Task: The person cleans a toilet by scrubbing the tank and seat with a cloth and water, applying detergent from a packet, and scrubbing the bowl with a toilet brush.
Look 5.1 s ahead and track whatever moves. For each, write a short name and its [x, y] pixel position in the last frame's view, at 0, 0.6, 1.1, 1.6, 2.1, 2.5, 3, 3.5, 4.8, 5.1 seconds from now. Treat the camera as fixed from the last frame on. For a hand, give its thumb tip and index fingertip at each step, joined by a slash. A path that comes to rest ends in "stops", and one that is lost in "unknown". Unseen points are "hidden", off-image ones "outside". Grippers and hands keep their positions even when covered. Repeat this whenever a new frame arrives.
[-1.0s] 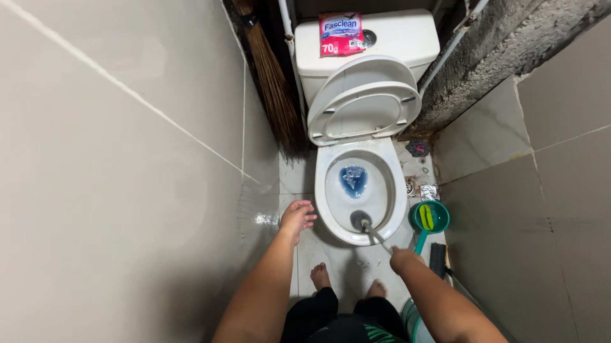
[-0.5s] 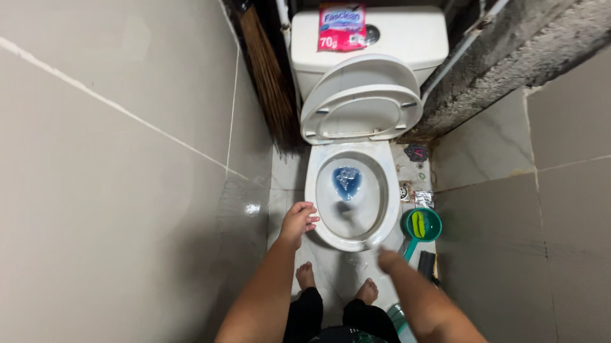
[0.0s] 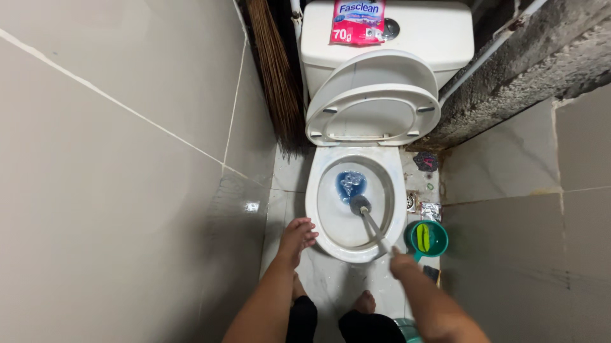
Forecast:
toilet brush with white handle: [379, 234] [360, 218] [349, 222] [381, 224] [371, 236] [395, 226] [374, 237] [372, 245] [388, 247] [390, 245]
left hand: [310, 225]/[309, 220] [306, 222]/[306, 218] [320, 222]/[319, 217] [320, 217]/[321, 213] [319, 221]/[318, 216] [317, 222]/[316, 218] [319, 223]/[319, 219] [317, 227]/[317, 223] [310, 231]/[310, 226] [307, 233]/[308, 227]
right hand: [392, 251]/[392, 243] [360, 221]/[360, 224] [346, 240]/[350, 233] [383, 240]/[391, 230] [386, 257]/[388, 247] [409, 245]/[405, 234] [385, 261]/[384, 257] [385, 268]/[386, 266] [394, 275]/[396, 271] [397, 275]/[398, 270]

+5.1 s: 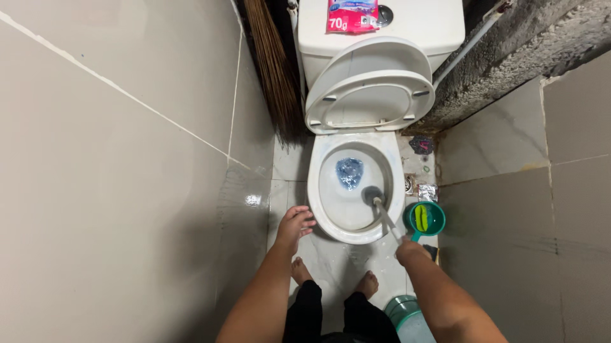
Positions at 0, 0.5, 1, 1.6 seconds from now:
toilet brush with white handle: [390, 223] [378, 230] [376, 231] [363, 240]
left hand: [308, 214]/[308, 209] [310, 205]/[310, 201] [298, 202]/[298, 196] [309, 207]/[310, 202]
right hand: [397, 251]/[398, 246] [388, 250]/[386, 242] [373, 243]/[378, 240] [368, 255]/[372, 258]

